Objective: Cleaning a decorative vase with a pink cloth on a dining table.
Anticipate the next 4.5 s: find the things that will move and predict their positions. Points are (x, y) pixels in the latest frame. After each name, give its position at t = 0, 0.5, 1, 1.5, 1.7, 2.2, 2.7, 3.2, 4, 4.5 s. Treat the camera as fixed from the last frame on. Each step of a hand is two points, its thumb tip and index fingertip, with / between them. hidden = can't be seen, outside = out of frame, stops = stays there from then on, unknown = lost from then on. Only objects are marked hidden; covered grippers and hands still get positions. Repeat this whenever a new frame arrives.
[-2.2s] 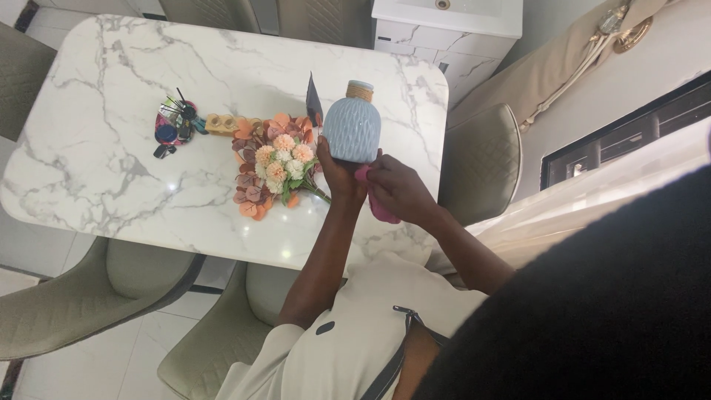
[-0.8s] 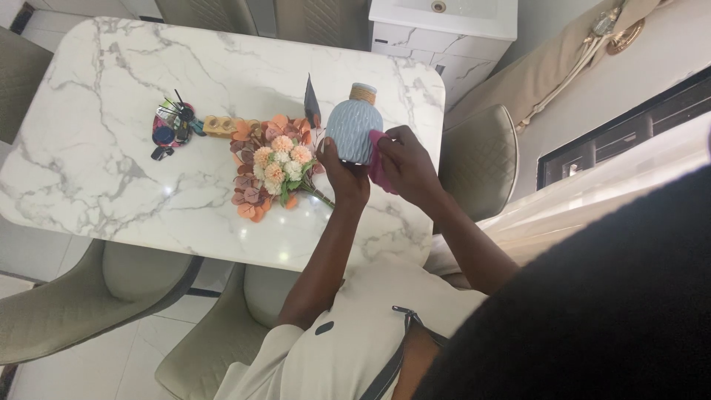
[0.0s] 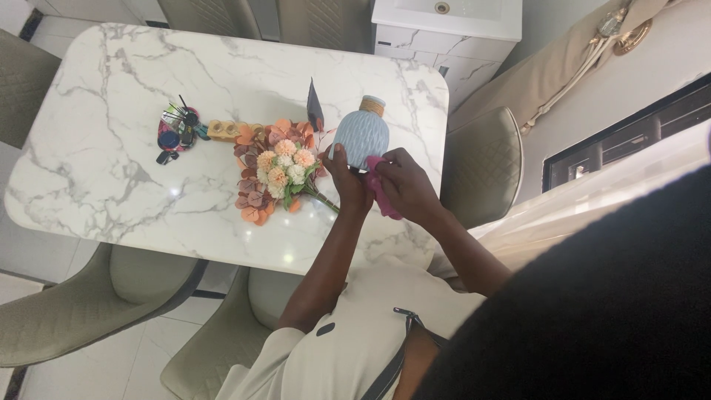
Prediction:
light blue textured vase: (362, 134) (373, 135) (383, 130) (413, 124) (425, 127) (454, 153) (485, 183) (521, 221) (524, 270) (548, 260)
pink cloth: (380, 187) (394, 173) (415, 160) (431, 170) (448, 164) (462, 200) (478, 238) (496, 291) (491, 339) (509, 324)
left hand: (335, 148)/(337, 143) (346, 146)/(346, 140) (356, 139)/(357, 132) (386, 130)/(386, 125) (398, 131)/(396, 124) (427, 154)/(426, 144) (458, 180)/(458, 166) (494, 217)/(490, 199) (489, 263)/(495, 247) (518, 249)/(512, 240)
right hand: (382, 177)/(376, 166) (399, 164)/(396, 148) (416, 152)/(415, 138) (435, 162)/(433, 152) (449, 156)/(453, 144) (471, 192)/(478, 177) (490, 227)/(499, 215) (507, 284)/(517, 271) (498, 337)/(503, 327) (512, 324)/(527, 309)

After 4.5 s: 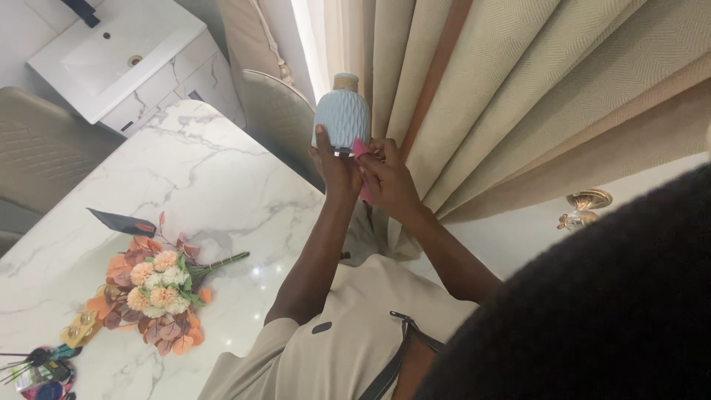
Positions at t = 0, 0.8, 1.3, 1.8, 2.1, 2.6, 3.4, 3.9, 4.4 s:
light blue textured vase: (342, 114) (379, 114) (396, 119) (400, 126) (404, 123) (424, 143) (520, 202) (549, 226) (564, 231)
pink cloth: (363, 170) (392, 171) (412, 169) (417, 172) (425, 179) (445, 186) (532, 263) (530, 273) (554, 280)
left hand: (315, 129)/(321, 130) (353, 130)/(352, 126) (382, 136)/(387, 124) (389, 142)/(387, 129) (389, 137)/(390, 126) (412, 153)/(420, 143) (511, 235)/(503, 176) (532, 263)/(538, 192) (550, 268)/(554, 196)
right hand: (363, 168)/(359, 150) (400, 161)/(403, 138) (421, 164)/(424, 145) (424, 169)/(422, 156) (435, 173)/(434, 161) (449, 183)/(457, 171) (561, 275)/(575, 258) (538, 273)/(536, 258) (577, 281)/(579, 265)

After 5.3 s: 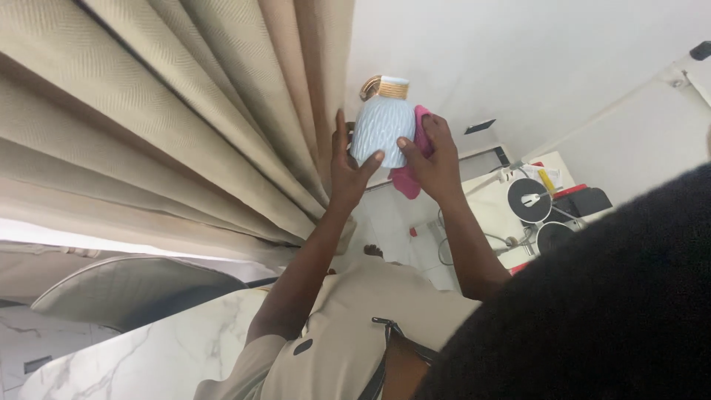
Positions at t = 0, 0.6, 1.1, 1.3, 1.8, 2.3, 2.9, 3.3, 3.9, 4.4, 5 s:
pink cloth: (411, 159) (405, 154) (401, 145) (395, 157) (398, 163) (400, 173) (408, 169) (407, 167) (399, 168) (400, 168) (400, 161)
left hand: (385, 153)/(348, 111) (351, 128)/(355, 107) (351, 126)/(357, 107) (348, 125)/(355, 108) (344, 125)/(365, 112) (341, 127)/(367, 117) (356, 130)/(370, 115) (362, 132)/(358, 116) (349, 127)/(366, 116) stops
right hand: (402, 141)/(418, 115) (404, 142)/(411, 119) (408, 145)/(396, 130) (402, 162)/(389, 151) (409, 162)/(398, 152) (407, 170)/(395, 162) (415, 154)/(403, 142) (413, 151)/(401, 139) (407, 168)/(400, 159) (411, 165)/(399, 159) (412, 161)/(401, 150)

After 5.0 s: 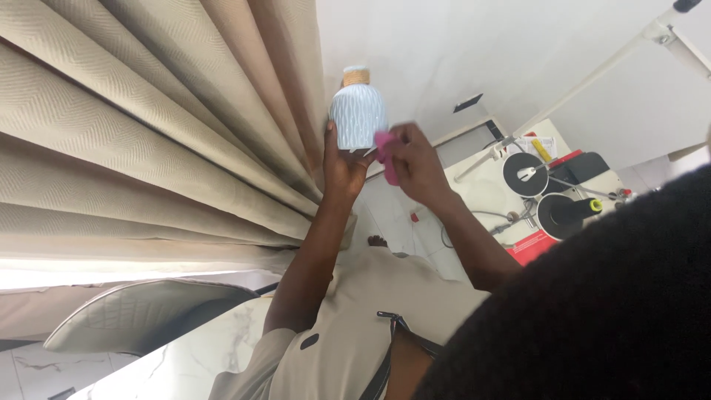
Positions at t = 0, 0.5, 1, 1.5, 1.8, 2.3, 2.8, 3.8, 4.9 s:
light blue textured vase: (358, 112) (356, 109) (357, 109) (353, 108) (356, 110) (353, 113) (347, 115) (373, 117) (430, 93)
pink cloth: (387, 156) (382, 153) (378, 156) (379, 166) (388, 130) (390, 145) (396, 174) (405, 140) (443, 130)
left hand: (328, 127)/(346, 113) (325, 123)/(347, 110) (330, 120)/(340, 105) (332, 120)/(326, 108) (333, 122)/(338, 104) (325, 128)/(341, 114) (314, 132)/(338, 118) (344, 126)/(363, 116) (416, 98)/(406, 91)
right hand: (399, 154)/(387, 145) (393, 154)/(380, 145) (390, 154)/(377, 147) (387, 161)/(372, 155) (397, 128)/(387, 112) (404, 135)/(391, 124) (404, 157)/(389, 146) (414, 123)/(404, 99) (458, 121)/(448, 95)

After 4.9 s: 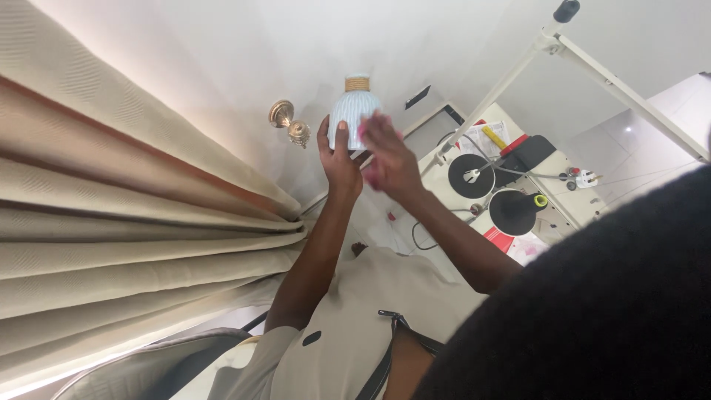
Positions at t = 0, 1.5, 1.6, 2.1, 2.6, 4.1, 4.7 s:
light blue textured vase: (354, 116) (346, 101) (343, 103) (343, 105) (349, 105) (353, 115) (354, 125)
pink cloth: (371, 158) (356, 156) (357, 167) (351, 171) (353, 145) (369, 151) (370, 147)
left hand: (339, 126)/(331, 116) (318, 108)/(324, 96) (311, 109)/(328, 97) (306, 113)/(335, 103) (316, 113)/(333, 106) (331, 121)/(344, 112) (344, 138)/(339, 112)
right hand: (384, 145)/(367, 121) (361, 150)/(348, 138) (358, 160)/(348, 148) (356, 167)/(342, 157) (356, 154)/(346, 138) (370, 125)/(364, 120) (374, 126)/(378, 95)

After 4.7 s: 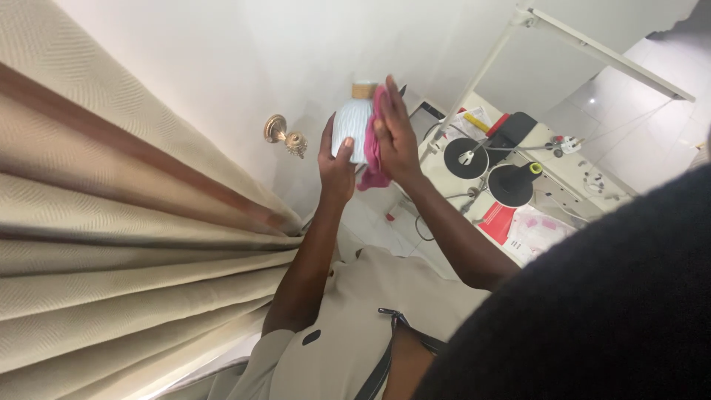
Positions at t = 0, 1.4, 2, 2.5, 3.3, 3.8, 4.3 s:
light blue textured vase: (355, 126) (359, 120) (352, 121) (351, 140) (343, 138) (342, 134) (342, 129)
pink cloth: (375, 142) (384, 133) (372, 143) (369, 152) (368, 147) (361, 149) (365, 162)
left hand: (349, 138)/(338, 116) (371, 150)/(335, 103) (335, 129)/(311, 105) (319, 135)/(327, 123) (323, 134)/(313, 121) (320, 133)/(312, 120) (330, 136)/(298, 118)
right hand: (377, 122)/(376, 91) (383, 129)/(383, 111) (376, 119)/(375, 102) (364, 152)/(357, 151) (364, 142)/(353, 133) (365, 151)/(348, 144) (372, 129)/(369, 111)

